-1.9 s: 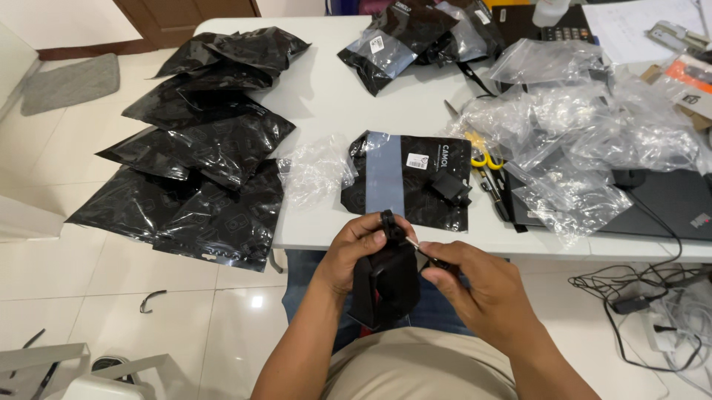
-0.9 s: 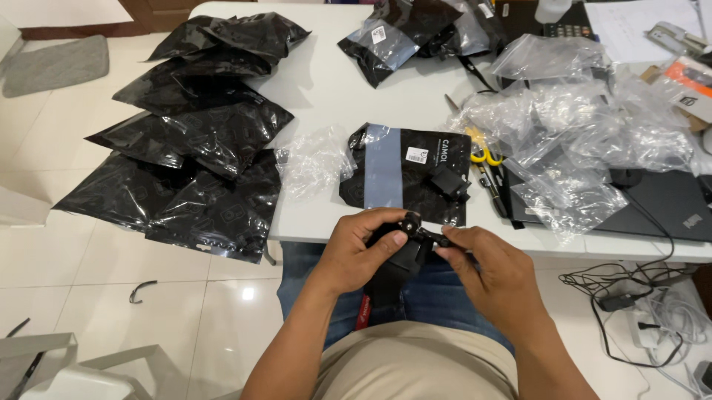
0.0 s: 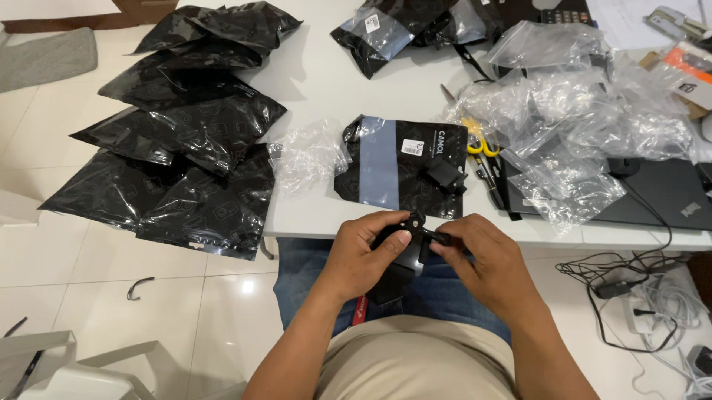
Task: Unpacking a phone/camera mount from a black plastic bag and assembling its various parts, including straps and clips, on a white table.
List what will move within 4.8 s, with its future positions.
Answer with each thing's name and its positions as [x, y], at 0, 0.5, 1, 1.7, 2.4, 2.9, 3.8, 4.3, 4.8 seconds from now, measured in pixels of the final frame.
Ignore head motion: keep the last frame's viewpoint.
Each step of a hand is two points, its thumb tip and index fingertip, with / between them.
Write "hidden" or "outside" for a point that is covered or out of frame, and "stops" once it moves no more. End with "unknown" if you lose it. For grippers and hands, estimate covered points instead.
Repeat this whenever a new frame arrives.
black strap with mount base: [400, 262] [403, 264] [414, 261] [421, 265] [419, 259] [415, 252] [403, 289] [393, 256] [383, 241]
black thumbscrew: [438, 237] [439, 236] [446, 227] [452, 233] [444, 229] [443, 217] [431, 252] [413, 227] hidden
left hand: [404, 237]/[413, 219] [407, 236]/[416, 220] [413, 237]/[415, 218] [417, 240]/[418, 221] [416, 241]/[416, 224] [417, 226]/[424, 203] [417, 261]/[425, 249] [401, 224]/[400, 228] [382, 215]/[384, 190]
right hand: [439, 249]/[439, 241] [455, 234]/[447, 260] [450, 237]/[447, 235] [450, 247]/[449, 233] [448, 242]/[447, 234] [452, 216]/[441, 230] [438, 257]/[428, 267] [453, 171]/[441, 156] [431, 203]/[433, 159]

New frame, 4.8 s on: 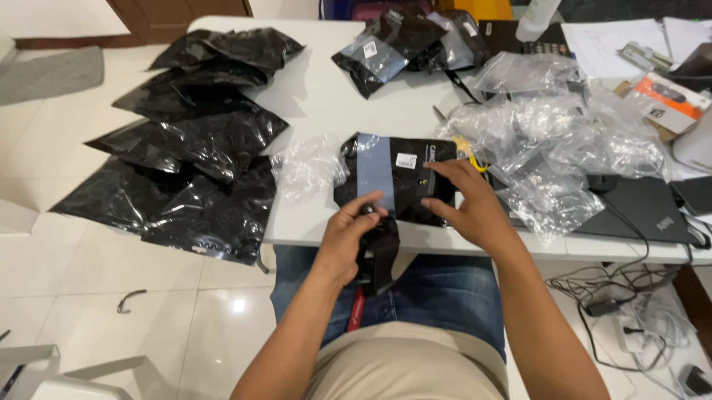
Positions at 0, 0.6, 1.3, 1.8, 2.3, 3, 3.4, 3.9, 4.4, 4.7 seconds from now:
black strap with mount base: [379, 248] [397, 257] [411, 266] [407, 276] [402, 279] [413, 272] [409, 273] [418, 274] [406, 284] [402, 292]
black phone clamp: [441, 189] [439, 243] [437, 251] [440, 253] [430, 250] [434, 242] [433, 239] [437, 240] [423, 239] [416, 234]
left hand: [378, 223]/[381, 200] [405, 250]/[405, 230] [415, 252]/[420, 238] [417, 265]/[413, 233] [406, 260]/[403, 225] [395, 248]/[406, 223] [392, 248]/[394, 221] [399, 250]/[405, 216] [391, 231]/[404, 224] [378, 221]/[392, 241]
right hand: [425, 212]/[426, 171] [425, 264]/[430, 236] [454, 253]/[432, 250] [464, 260]/[438, 242] [463, 263]/[430, 282] [464, 248]/[440, 280] [443, 264]/[443, 242] [451, 250]/[443, 241] [451, 233]/[424, 230] [410, 256]/[414, 220]

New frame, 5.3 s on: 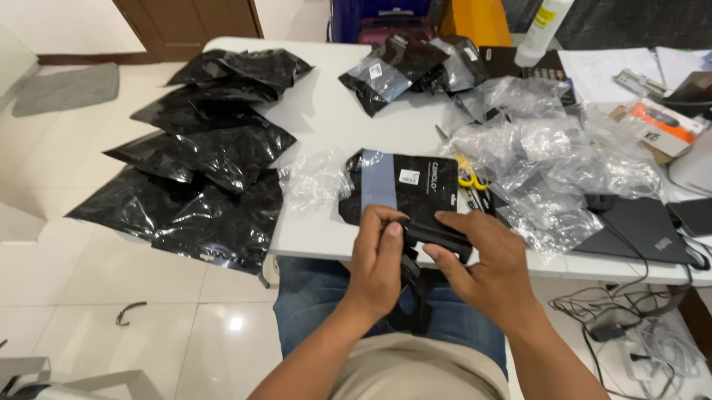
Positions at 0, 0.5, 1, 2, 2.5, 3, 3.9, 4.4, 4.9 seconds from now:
black strap with mount base: [412, 294] [395, 309] [431, 289] [419, 250] [440, 245] [420, 263] [425, 278] [412, 265] [414, 286]
black phone clamp: [436, 237] [435, 232] [452, 212] [444, 192] [430, 187] [409, 199] [413, 227] [393, 207] [404, 214]
left hand: [393, 231]/[405, 228] [397, 232]/[402, 235] [417, 223]/[437, 225] [391, 211]/[397, 188] [443, 250]/[437, 209] [430, 226]/[442, 202] [435, 252]/[442, 239] [395, 215]/[427, 221] [395, 215]/[439, 231]
right hand: [430, 253]/[442, 224] [438, 249]/[441, 211] [438, 222]/[448, 213] [439, 209]/[448, 195] [441, 200]/[450, 189] [459, 229]/[451, 202] [455, 256]/[450, 253] [439, 257]/[436, 232] [441, 263]/[445, 230]

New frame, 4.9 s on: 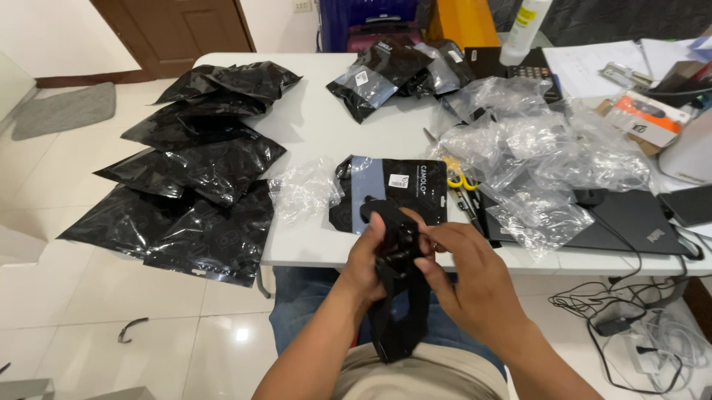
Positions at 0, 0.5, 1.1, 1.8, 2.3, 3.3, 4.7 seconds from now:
black strap with mount base: [399, 291] [420, 290] [414, 302] [409, 296] [405, 292] hidden [413, 271]
black phone clamp: [387, 220] [394, 241] [390, 256] [400, 314] [372, 231] [399, 294] [416, 206]
left hand: [377, 221]/[423, 235] [429, 267]/[420, 252] [421, 294]/[422, 253] [444, 346]/[424, 279] [389, 249]/[398, 217] [444, 333]/[429, 276] [416, 219]/[412, 199]
right hand: [426, 267]/[428, 234] [432, 276]/[437, 255] [438, 280]/[432, 273] [450, 302]/[429, 291] [428, 267]/[418, 237] [440, 288]/[425, 288] [430, 264]/[435, 212]

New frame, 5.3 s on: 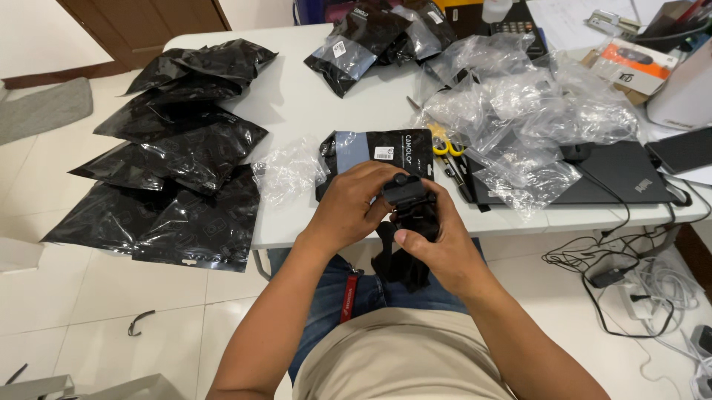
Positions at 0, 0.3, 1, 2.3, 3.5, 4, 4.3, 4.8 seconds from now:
black strap with mount base: [407, 247] [427, 214] [402, 250] [378, 250] [389, 267] [382, 263] [393, 274] [399, 281]
black phone clamp: [405, 192] [397, 190] [374, 206] [352, 207] [388, 210] [369, 187] [381, 193] [401, 220]
left hand: [403, 198]/[411, 180] [410, 218]/[387, 180] [392, 227]/[406, 207] [374, 226]/[365, 196] [387, 208]/[395, 195] [382, 194]/[382, 186] [393, 206]/[393, 196] [404, 228]/[413, 205]
right hand: [400, 236]/[419, 186] [396, 230]/[447, 182] [412, 227]/[411, 212] [396, 231]/[383, 210] [388, 254]/[398, 211] [383, 284]/[393, 211] [413, 270]/[404, 231] [418, 260]/[423, 250]

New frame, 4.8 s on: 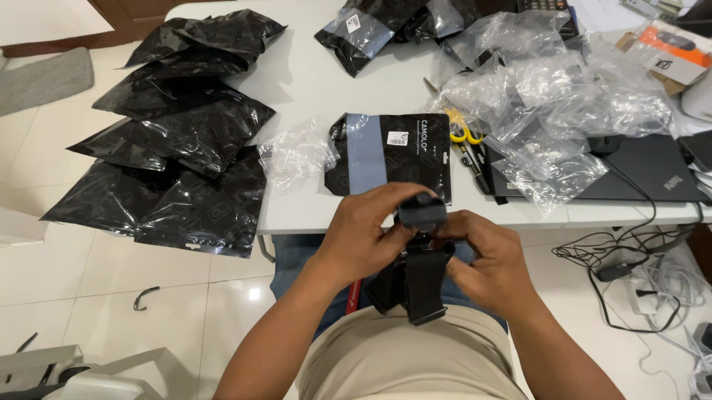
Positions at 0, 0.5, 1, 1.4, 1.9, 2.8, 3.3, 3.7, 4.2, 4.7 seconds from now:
black strap with mount base: [414, 278] [414, 257] [404, 264] [396, 228] [384, 230] [416, 179] [413, 216] [411, 241] [397, 239] [416, 205]
black phone clamp: [421, 213] [410, 200] [410, 219] [398, 182] [396, 179] [445, 141] [411, 174] [412, 182] [408, 166] [438, 116]
left hand: [422, 222]/[435, 199] [432, 268]/[423, 184] [427, 236]/[434, 209] [397, 193]/[410, 171] [401, 198]/[414, 159] [460, 202]/[477, 144] [396, 155]/[407, 145] [402, 177]/[418, 156] [403, 201]/[415, 185] [388, 185]/[407, 187]
right hand: [435, 256]/[440, 244] [429, 248]/[436, 201] [420, 246]/[426, 216] [414, 242]/[432, 175] [388, 232]/[395, 205] [420, 167]/[445, 97] [399, 213]/[403, 142] [407, 216]/[392, 155] [401, 198]/[385, 141] [464, 107]/[426, 133]

